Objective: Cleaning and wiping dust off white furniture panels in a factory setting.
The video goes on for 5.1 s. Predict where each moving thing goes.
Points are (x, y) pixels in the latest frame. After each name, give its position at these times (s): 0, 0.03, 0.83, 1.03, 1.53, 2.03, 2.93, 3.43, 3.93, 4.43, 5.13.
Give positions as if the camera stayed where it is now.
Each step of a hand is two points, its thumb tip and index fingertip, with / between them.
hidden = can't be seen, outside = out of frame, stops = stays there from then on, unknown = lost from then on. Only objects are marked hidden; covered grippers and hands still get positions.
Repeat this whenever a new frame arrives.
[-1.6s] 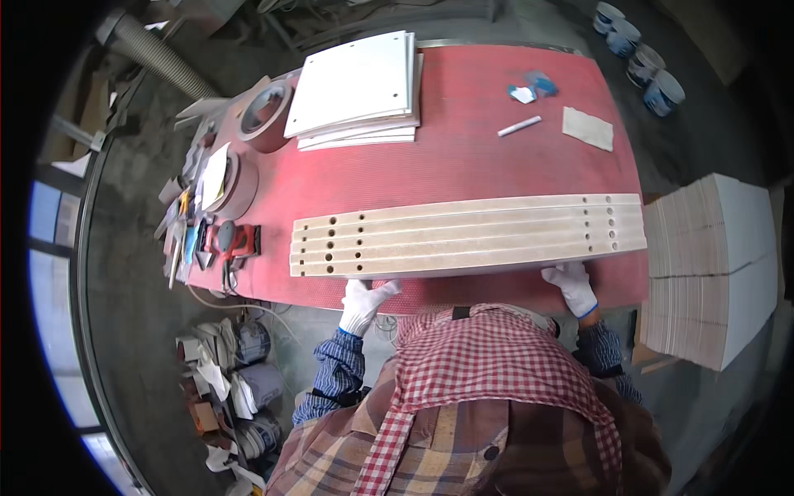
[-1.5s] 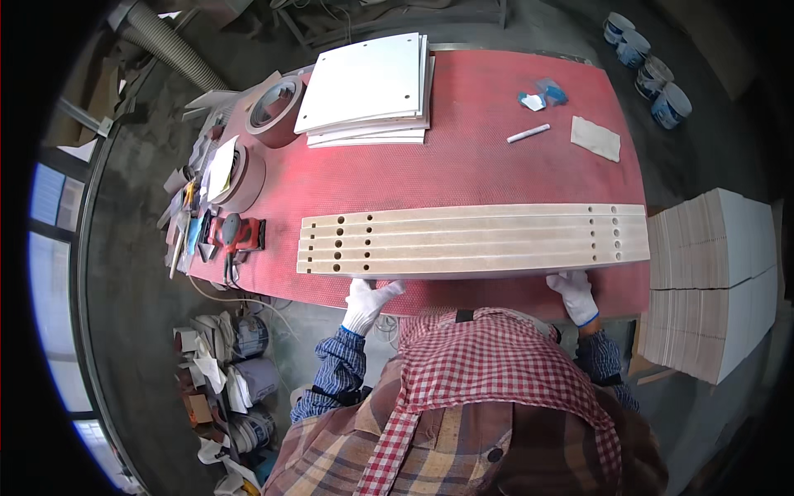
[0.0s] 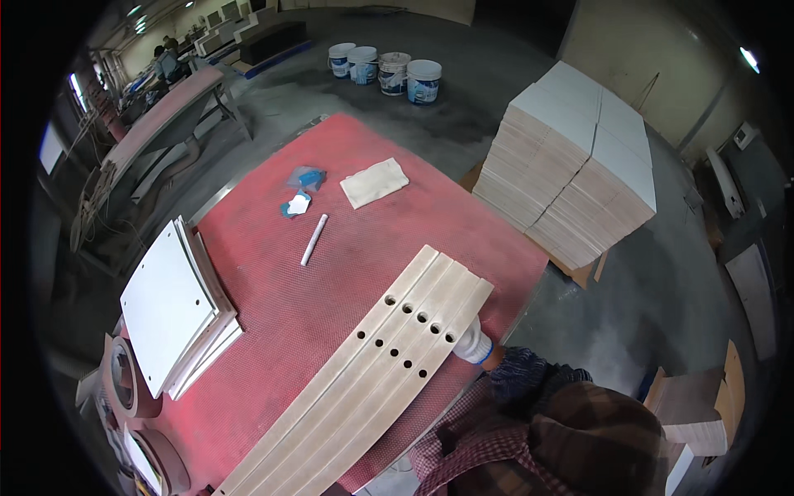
bundle of white furniture panels: (354, 391) (357, 389) (363, 366) (348, 350) (566, 254) (647, 247) (725, 306) (726, 387) (706, 458) (693, 483) (678, 489)
left hand: (305, 443)/(305, 432) (305, 443)/(305, 433) (305, 416)/(306, 406) (305, 391)/(305, 380) (504, 222)/(487, 224) (633, 207)/(618, 209) (719, 258)/(707, 258) (729, 330)/(725, 326) (730, 402)/(713, 410) (719, 437)/(705, 441) (702, 457)/(689, 455)
right hand: (446, 336)/(423, 301) (452, 330)/(425, 298) (442, 314)/(425, 287) (476, 291)/(444, 280) (629, 230)/(600, 261) (691, 270)/(664, 286) (733, 359)/(715, 359) (718, 440)/(702, 442) unknown

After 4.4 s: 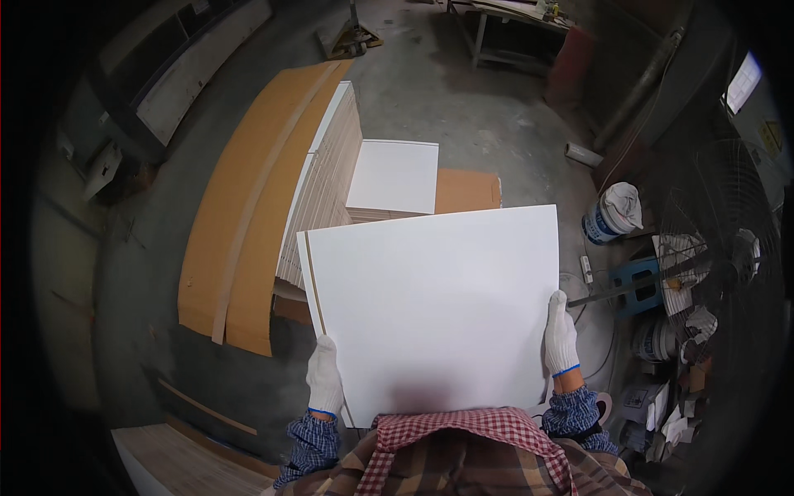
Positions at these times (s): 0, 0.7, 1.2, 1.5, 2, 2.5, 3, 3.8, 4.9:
bundle of white furniture panels: (434, 316) (440, 244) (446, 213) (434, 203) (431, 193) (430, 208) (430, 205) (407, 177) (389, 185)
left hand: (316, 336)/(337, 341) (365, 237)/(369, 266) (399, 196)/(391, 217) (399, 172)/(389, 186) (400, 154)/(384, 163) (457, 262)/(455, 267) (431, 241)/(432, 244) (378, 204)/(381, 215) (352, 206)/(357, 219)
right hand: (558, 292)/(541, 313) (514, 233)/(509, 256) (495, 226)/(493, 233) (477, 232)/(476, 236) (461, 237)/(459, 241) (487, 178)/(487, 181) (479, 191)/(478, 203) (448, 159)/(459, 178) (433, 167)/(434, 173)

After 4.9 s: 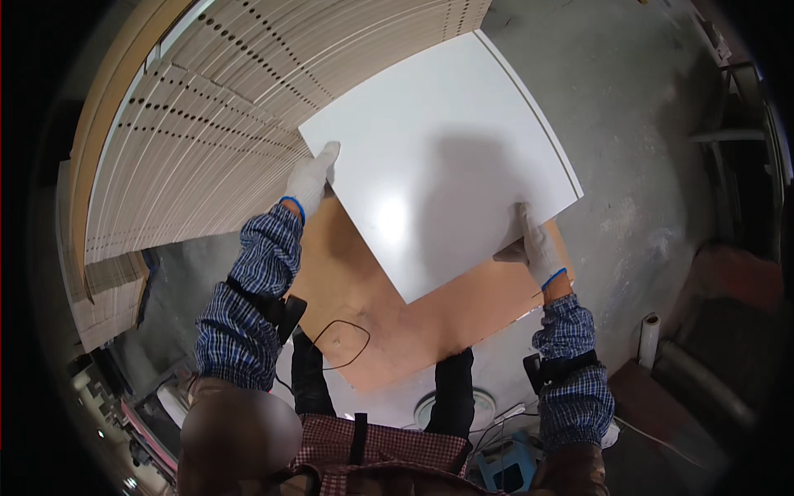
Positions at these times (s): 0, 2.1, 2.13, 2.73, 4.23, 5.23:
bundle of white furniture panels: (437, 161) (449, 157) (445, 155) (463, 156) (451, 161) (487, 173)
left hand: (339, 143)/(345, 158) (427, 302)/(421, 291) (423, 298)/(419, 285) (440, 289)/(427, 271) (424, 301)/(423, 289) (426, 224)/(402, 183)
right hand: (524, 218)/(525, 215) (406, 252)/(423, 251) (403, 253)/(420, 252) (377, 201)/(392, 200) (377, 285)/(367, 244) (486, 285)/(497, 270)

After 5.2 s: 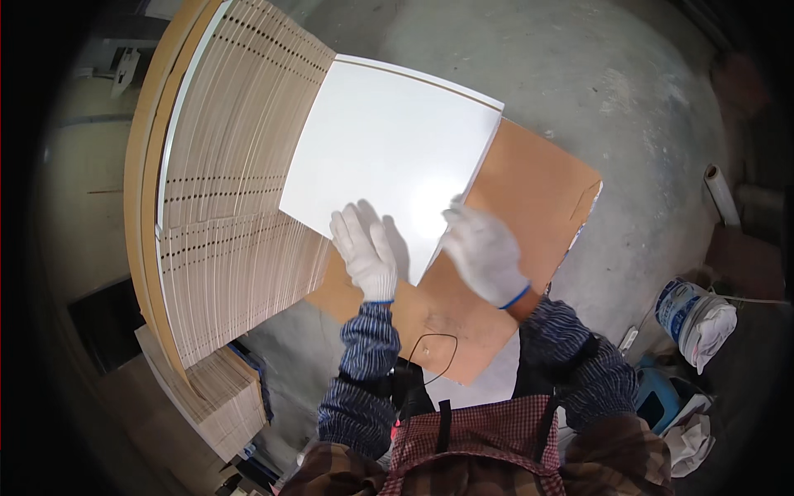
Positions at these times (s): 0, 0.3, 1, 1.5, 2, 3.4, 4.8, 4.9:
left hand: (378, 228)/(342, 212) (374, 210)/(345, 192) (384, 217)/(356, 197) (376, 212)/(364, 204) (378, 173)/(355, 152) (459, 233)/(458, 220) (411, 289)/(395, 282) (406, 289)/(389, 282)
right hand: (441, 246)/(446, 228) (386, 237)/(379, 198) (311, 183)/(302, 152) (344, 100)/(339, 71) (436, 121)/(453, 85) (429, 119)/(442, 85) (486, 111)/(477, 117) (485, 109)/(475, 116)

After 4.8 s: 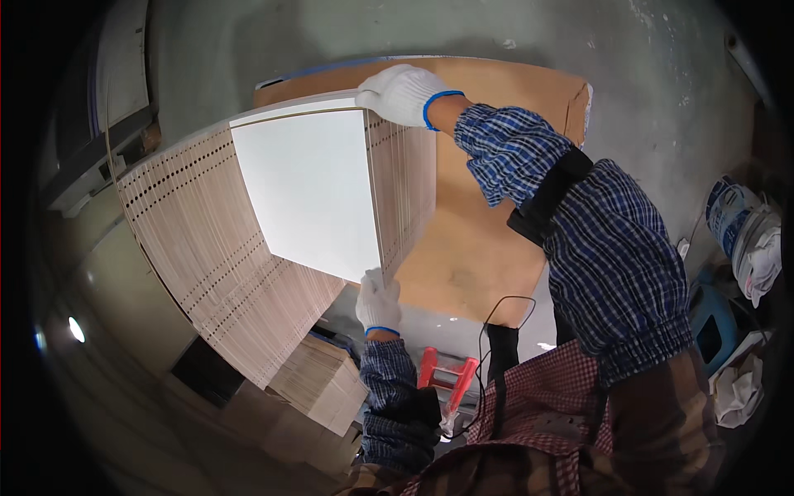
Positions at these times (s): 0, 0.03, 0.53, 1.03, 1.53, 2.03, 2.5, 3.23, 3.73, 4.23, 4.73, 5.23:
bundle of white furniture panels: (310, 192) (311, 192) (299, 196) (304, 190) (319, 194) (312, 185) (301, 211) (296, 223) stops
left hand: (392, 284)/(377, 280) (388, 285)/(374, 281) (358, 279)/(365, 278) (305, 265)/(321, 262) (314, 262)/(331, 268) (320, 239)/(335, 243) (317, 240)/(326, 238) (313, 257)/(324, 250) (480, 386)/(486, 387) (428, 393)/(431, 387) (479, 417)/(489, 414) (465, 432)/(472, 425)
right hand: (365, 97)/(370, 100) (362, 97)/(367, 101) (356, 97)/(363, 103) (350, 245)/(380, 214) (367, 239)/(388, 230) (383, 197)/(415, 189) (327, 75)/(348, 56) (328, 72)/(330, 31) (632, 327)/(642, 321) (524, 366)/(544, 373) (529, 338)/(549, 343) (391, 371)/(407, 373)

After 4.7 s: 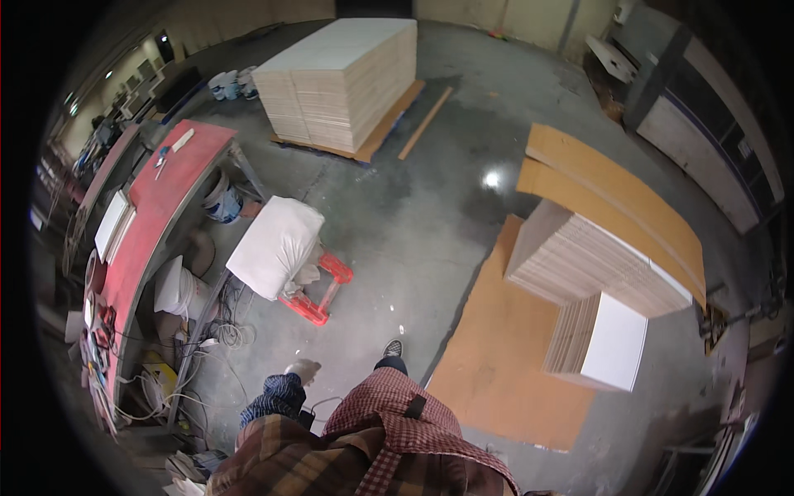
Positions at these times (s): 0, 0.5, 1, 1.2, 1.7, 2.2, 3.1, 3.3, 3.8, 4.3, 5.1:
left hand: (319, 362)/(317, 372) (296, 338)/(297, 344) (319, 285)/(323, 291) (333, 262)/(338, 265) (343, 172)/(345, 179) (308, 116)/(310, 123) (229, 151)/(230, 162) (211, 169)/(212, 180) (183, 231)/(188, 240) (116, 280)/(119, 288) (98, 328)/(99, 327)
right hand: (496, 445)/(493, 458) (495, 337)/(489, 351) (458, 247)/(455, 260) (456, 206)/(456, 217) (431, 140)/(431, 148) (391, 105)/(392, 113) (298, 107)/(300, 105) (270, 117)/(272, 117) (221, 144)/(226, 146) (183, 172)/(187, 175) (158, 263)/(160, 257)

